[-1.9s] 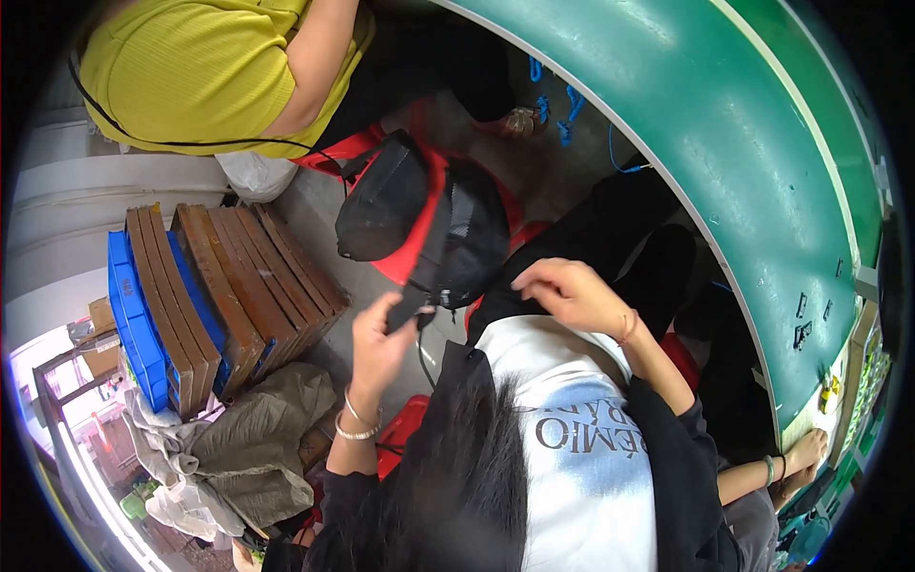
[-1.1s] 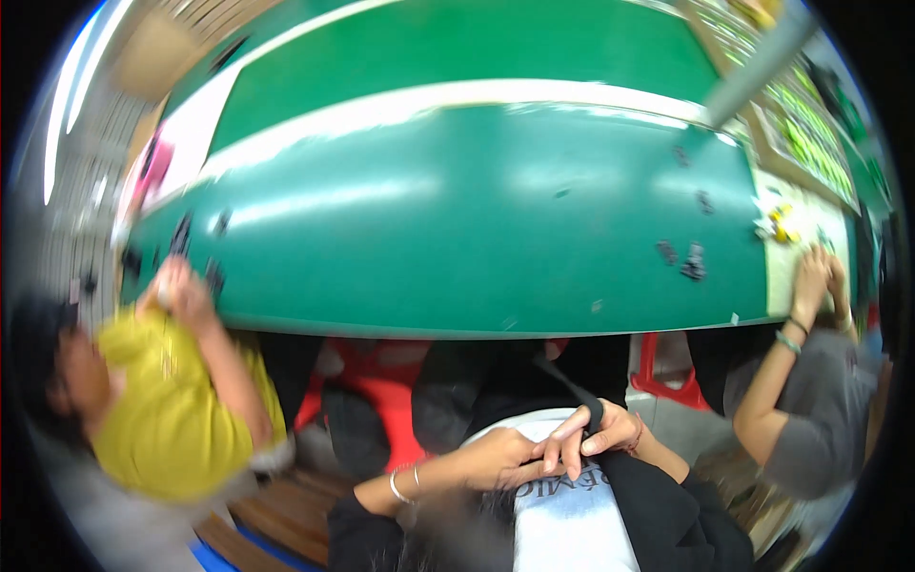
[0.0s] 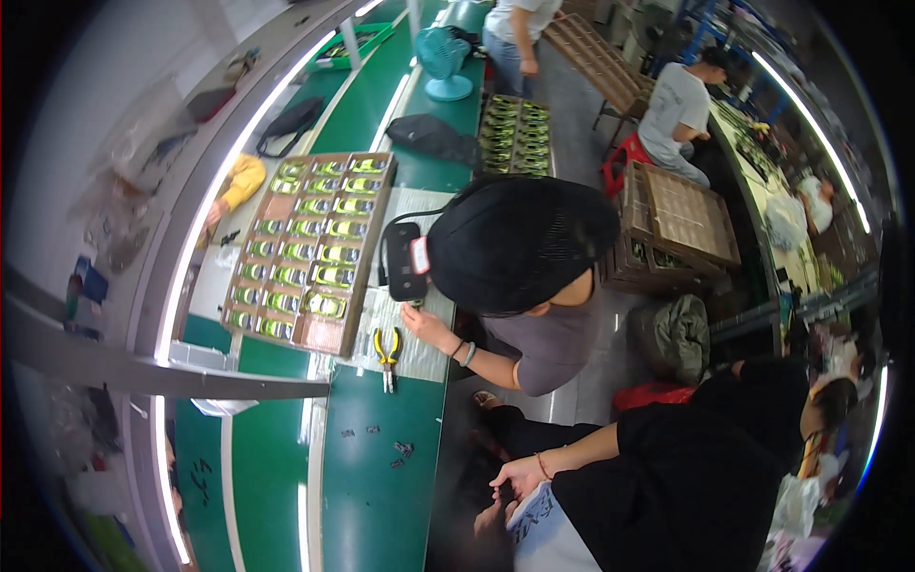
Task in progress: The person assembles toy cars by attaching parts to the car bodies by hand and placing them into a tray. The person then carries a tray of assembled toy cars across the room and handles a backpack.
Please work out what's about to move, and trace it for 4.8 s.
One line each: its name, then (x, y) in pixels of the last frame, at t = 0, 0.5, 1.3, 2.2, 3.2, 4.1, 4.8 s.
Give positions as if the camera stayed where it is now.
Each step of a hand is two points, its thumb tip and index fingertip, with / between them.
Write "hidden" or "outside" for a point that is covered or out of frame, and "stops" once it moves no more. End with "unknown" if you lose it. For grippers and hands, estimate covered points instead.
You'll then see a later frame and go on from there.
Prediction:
black bag with buckle strap: (472, 483) (531, 441) (636, 380) (673, 275) (597, 107) (611, 66) hidden
cardboard tray of green toy cars: hidden hidden hidden (617, 68) (617, 68) (617, 68) (545, 73)
left hand: (506, 517)/(497, 514) (541, 485)/(530, 476) (641, 400)/(637, 386) (671, 279)/(664, 271) (616, 121)/(606, 125) (637, 65)/(637, 68) (493, 14)/(493, 25)
right hand: (492, 487)/(495, 495) (542, 452)/(536, 458) (640, 404)/(638, 384) (677, 274)/(668, 270) (615, 114)/(611, 114) (607, 52)/(604, 49) (612, 52)/(602, 54)

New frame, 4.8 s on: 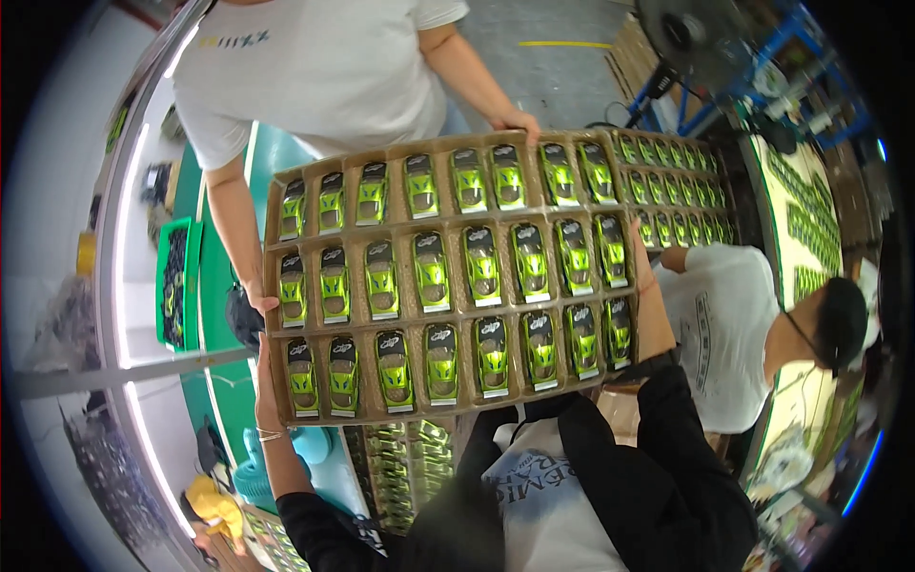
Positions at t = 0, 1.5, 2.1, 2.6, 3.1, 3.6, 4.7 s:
cardboard tray of green toy cars: (450, 276) (434, 312) (433, 313) (435, 308) (439, 275) (450, 235) (452, 237)
left hand: (261, 347)/(283, 340) (259, 409)/(285, 395) (261, 409)/(291, 396) (260, 396)/(286, 387) (254, 335)/(274, 328) (266, 302)/(284, 303) (272, 309)/(284, 304)

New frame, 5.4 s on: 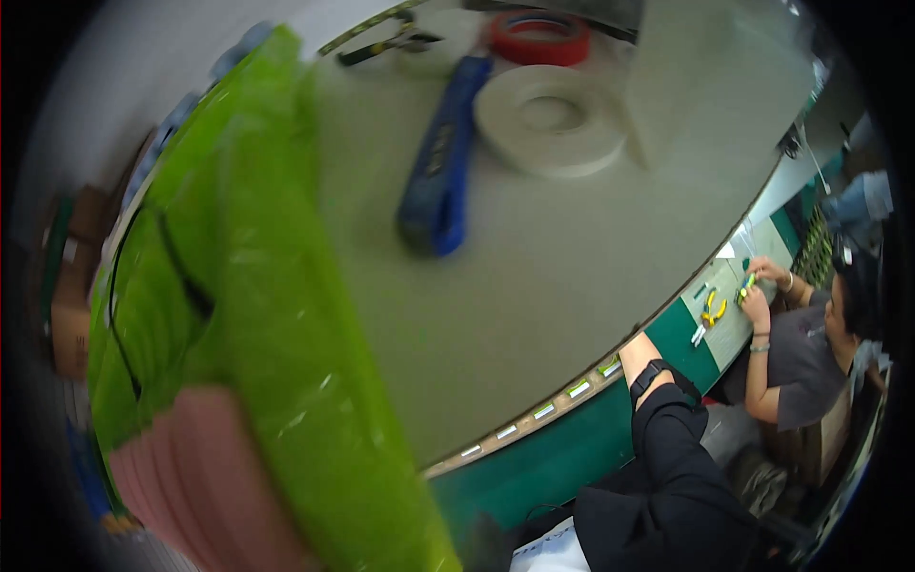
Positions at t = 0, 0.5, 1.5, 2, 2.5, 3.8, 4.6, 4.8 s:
black bag with buckle strap: hidden (646, 490) (627, 491) (575, 539) stops
cardboard tray of green toy cars: (543, 409) (505, 393) stops
red plastic stool: hidden hidden (632, 536) (632, 536) (632, 536) (625, 533) (569, 532) (558, 543)
left hand: (321, 477)/(329, 468) (427, 465)/(423, 461) (681, 527)/(668, 549) (619, 570)/outside (597, 571)/outside (606, 561)/outside outside/(424, 568) outside
right hand: (549, 253)/(544, 251) (652, 367)/(645, 361) (657, 487)/(638, 485) (671, 423)/(668, 418) (645, 468)/(644, 467) (607, 521)/(602, 517) (662, 442)/(635, 455) (660, 452)/(636, 467)

